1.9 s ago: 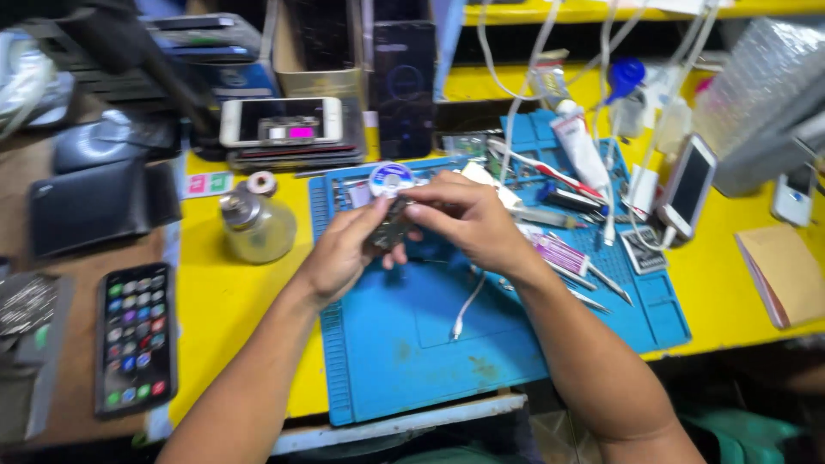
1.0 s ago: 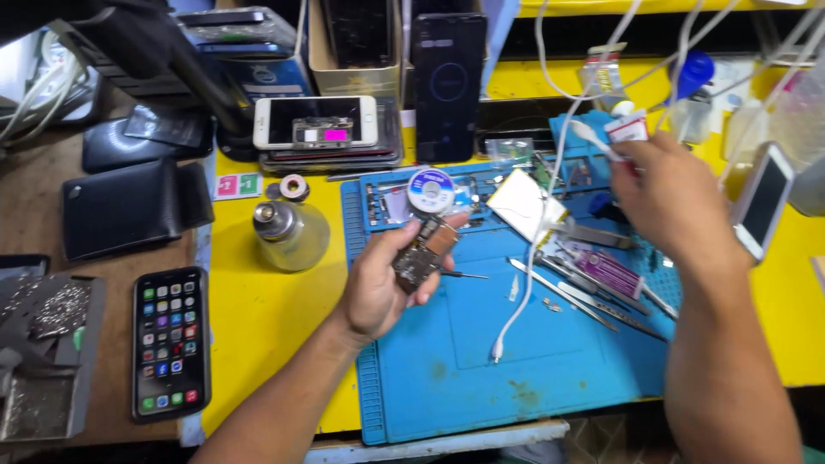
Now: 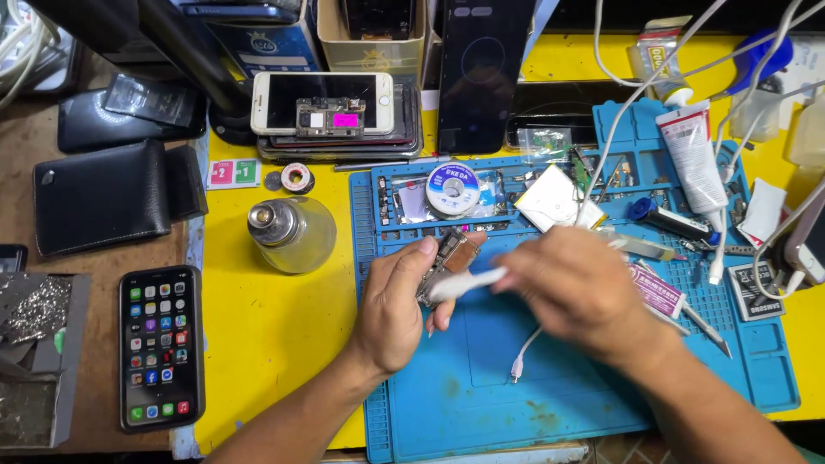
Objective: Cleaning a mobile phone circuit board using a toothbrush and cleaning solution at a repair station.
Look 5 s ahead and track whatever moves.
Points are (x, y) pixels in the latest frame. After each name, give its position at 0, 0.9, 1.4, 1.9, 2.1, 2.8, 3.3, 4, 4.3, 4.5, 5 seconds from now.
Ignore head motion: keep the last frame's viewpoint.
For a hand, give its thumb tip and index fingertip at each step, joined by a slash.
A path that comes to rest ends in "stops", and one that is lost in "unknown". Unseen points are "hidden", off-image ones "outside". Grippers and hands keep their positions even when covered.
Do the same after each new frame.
white and red toothbrush: (499, 275) (536, 244) (515, 265) (529, 249) (582, 218) (578, 225) (582, 225) (549, 251) (539, 257) stops
left hand: (426, 243)/(478, 244) (453, 251)/(479, 228) (455, 250)/(477, 249) (453, 254)/(477, 238) (458, 260)/(483, 240) (475, 291)/(495, 254) (479, 290)/(497, 248) (484, 293)/(501, 254) (485, 291)/(501, 255) (482, 290)/(499, 258) (485, 290)/(500, 247)
right hand: (496, 282)/(494, 261) (538, 246)/(535, 232) (511, 278)/(505, 258) (533, 255)/(531, 238) (581, 219)/(580, 209) (577, 227)/(572, 215) (581, 228)/(575, 218) (551, 253)/(541, 242) (542, 258)/(531, 249) (535, 260)/(528, 248) (535, 260)/(519, 257)

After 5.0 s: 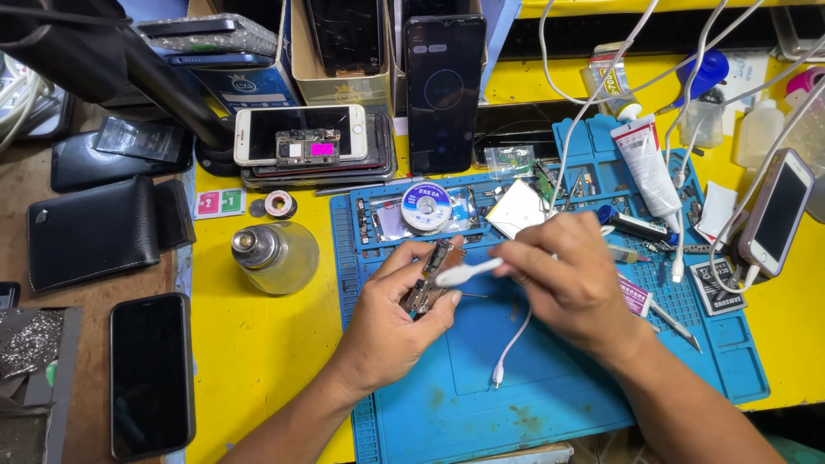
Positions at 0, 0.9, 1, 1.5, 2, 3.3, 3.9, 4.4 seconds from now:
phone circuit board with copper shield: (432, 276) (414, 261) (417, 265) (426, 270) (427, 272) (426, 270) (431, 282) (437, 287)
white and red toothbrush: (496, 263) (544, 213) (539, 217) (537, 226) (534, 229) (494, 269) (549, 223) (519, 261)
left hand: (456, 297)/(467, 256) (444, 276)/(445, 237) (448, 278)/(449, 239) (437, 271)/(457, 266) (439, 262)/(460, 281) (434, 265)/(457, 249) (456, 295)/(467, 274) (462, 301)/(475, 275)
right hand: (500, 266)/(485, 264) (538, 214)/(533, 206) (532, 219)/(529, 207) (535, 221)/(531, 213) (532, 227)/(526, 218) (491, 275)/(488, 263) (550, 222)/(544, 218) (524, 256)/(517, 247)

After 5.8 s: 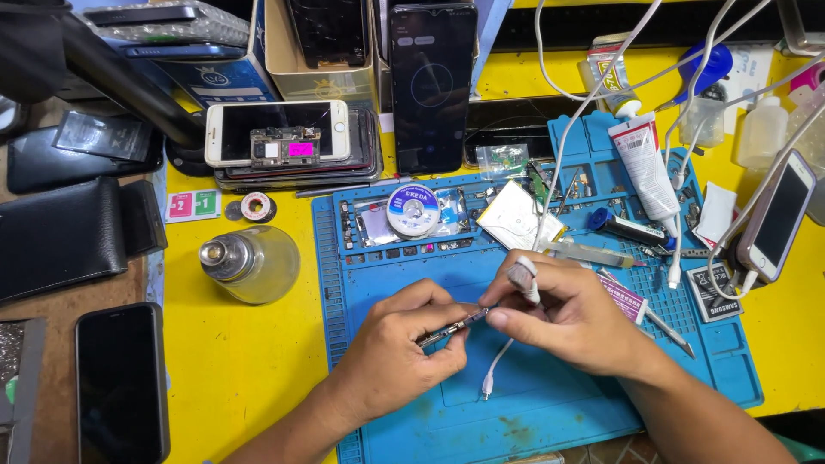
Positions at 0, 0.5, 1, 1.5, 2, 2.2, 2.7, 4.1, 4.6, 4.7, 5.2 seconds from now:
phone circuit board with copper shield: (454, 327) (450, 329) (441, 313) (432, 285) (433, 279) (436, 275) (436, 278) (423, 272) (414, 260) (414, 260) (392, 250)
white and red toothbrush: (527, 284) (522, 284) (538, 265) (516, 262) (508, 261) (484, 284) (504, 263) (479, 315) (539, 231) stops
left hand: (461, 332)/(482, 305) (463, 335)/(483, 309) (464, 327)/(474, 313) (448, 309)/(457, 290) (446, 300)/(457, 271) (451, 304)/(458, 281) (449, 307)/(456, 273) (425, 285)/(434, 306) (429, 290)/(434, 278) (430, 289)/(434, 278) (411, 277)/(408, 282)
right hand: (491, 315)/(485, 305) (482, 311)/(485, 314) (508, 289)/(491, 261) (514, 271)/(501, 252) (512, 265)/(498, 251) (498, 277)/(485, 266) (501, 272)/(492, 262) (486, 313)/(471, 303) (539, 234)/(527, 224) stops

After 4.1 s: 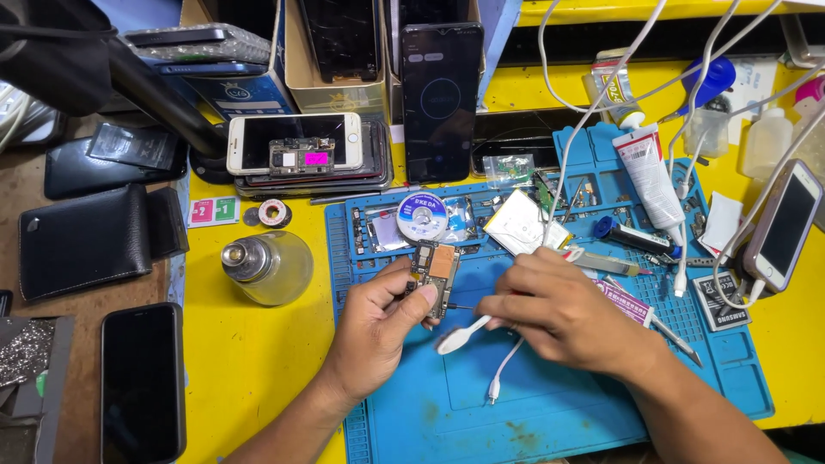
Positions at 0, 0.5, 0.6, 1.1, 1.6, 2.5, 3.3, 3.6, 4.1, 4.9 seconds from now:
phone circuit board with copper shield: (432, 277) (423, 266) (423, 265) (402, 255) (392, 252) (425, 266) (446, 283) stops
white and red toothbrush: (486, 320) (544, 239) (540, 239) (540, 236) (547, 225) (538, 235) (478, 303) (487, 289) (553, 237) (515, 270)
left hand: (433, 289)/(442, 310) (437, 294)/(443, 283) (439, 294)/(442, 283) (420, 282)/(417, 286) (412, 275)/(413, 269) (431, 297)/(434, 290) (451, 326)/(460, 308) (454, 319)/(459, 311) (452, 315)/(442, 324) (455, 316)/(460, 309)
right hand: (493, 318)/(478, 308) (545, 241)/(533, 232) (541, 243)/(530, 232) (541, 240)/(531, 229) (546, 225)/(535, 216) (532, 233)/(524, 223) (487, 297)/(476, 291) (496, 284)/(490, 275) (555, 238)/(550, 230) (511, 276)/(503, 269)

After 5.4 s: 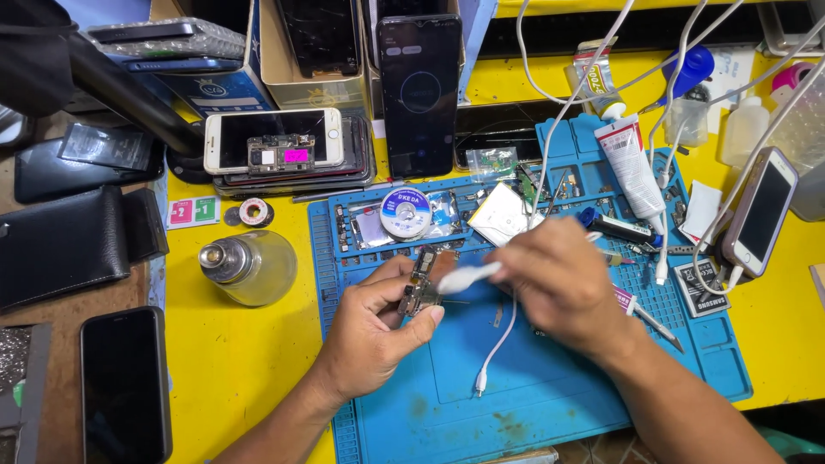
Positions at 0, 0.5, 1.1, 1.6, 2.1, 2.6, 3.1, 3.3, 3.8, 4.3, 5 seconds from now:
phone circuit board with copper shield: (427, 281) (426, 279) (424, 279) (420, 282) (434, 297) (401, 296) (396, 280) (396, 260) (401, 256) (405, 259) (415, 268)
white and red toothbrush: (495, 268) (485, 277) (528, 243) (527, 220) (393, 257) (269, 229) (337, 247) (438, 262) (493, 244) (473, 257) (479, 256)
left hand: (439, 311)/(442, 304) (436, 312)/(439, 306) (433, 307)/(417, 323) (429, 313)/(415, 325) (436, 318)/(428, 321) (424, 302)/(400, 316) (418, 298)/(429, 281) (420, 286)/(417, 277) (413, 283)/(413, 290) (417, 289)/(430, 270) (429, 302)/(435, 283)
right hand: (491, 272)/(485, 261) (486, 274)/(480, 264) (529, 239)/(521, 234) (537, 220)/(527, 220) (409, 261)/(382, 241) (289, 236)/(275, 220) (350, 252)/(332, 243) (438, 259)/(425, 250) (493, 247)/(486, 230) (479, 259)/(469, 244) (491, 253)/(469, 252)

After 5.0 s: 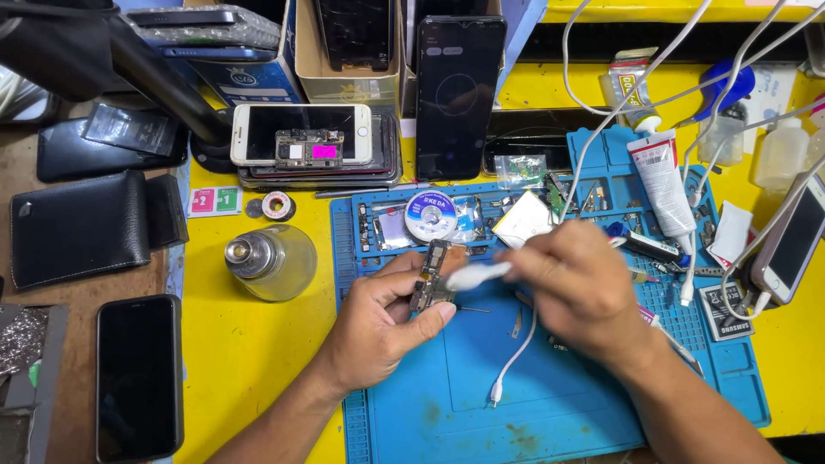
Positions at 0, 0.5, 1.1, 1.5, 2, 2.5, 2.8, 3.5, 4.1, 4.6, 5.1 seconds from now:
white and red toothbrush: (505, 268) (558, 234) (499, 277) (483, 296) (478, 301) (494, 278) (510, 269) (509, 267) (507, 276) (509, 274) (499, 289)
left hand: (450, 312)/(457, 293) (447, 314)/(455, 303) (449, 315)/(457, 297) (455, 319)/(462, 294) (459, 317)/(456, 313) (460, 316)/(471, 287) (448, 310)/(468, 286) (435, 285)/(439, 319) stops
right hand: (517, 265)/(495, 264) (562, 225)/(554, 221) (519, 264)/(501, 258) (510, 276)/(487, 273) (518, 276)/(486, 274) (516, 273)/(492, 263) (528, 258)/(507, 253) (523, 266)/(498, 263) (537, 258)/(512, 255) (527, 261)/(511, 257) (517, 268)/(504, 265)

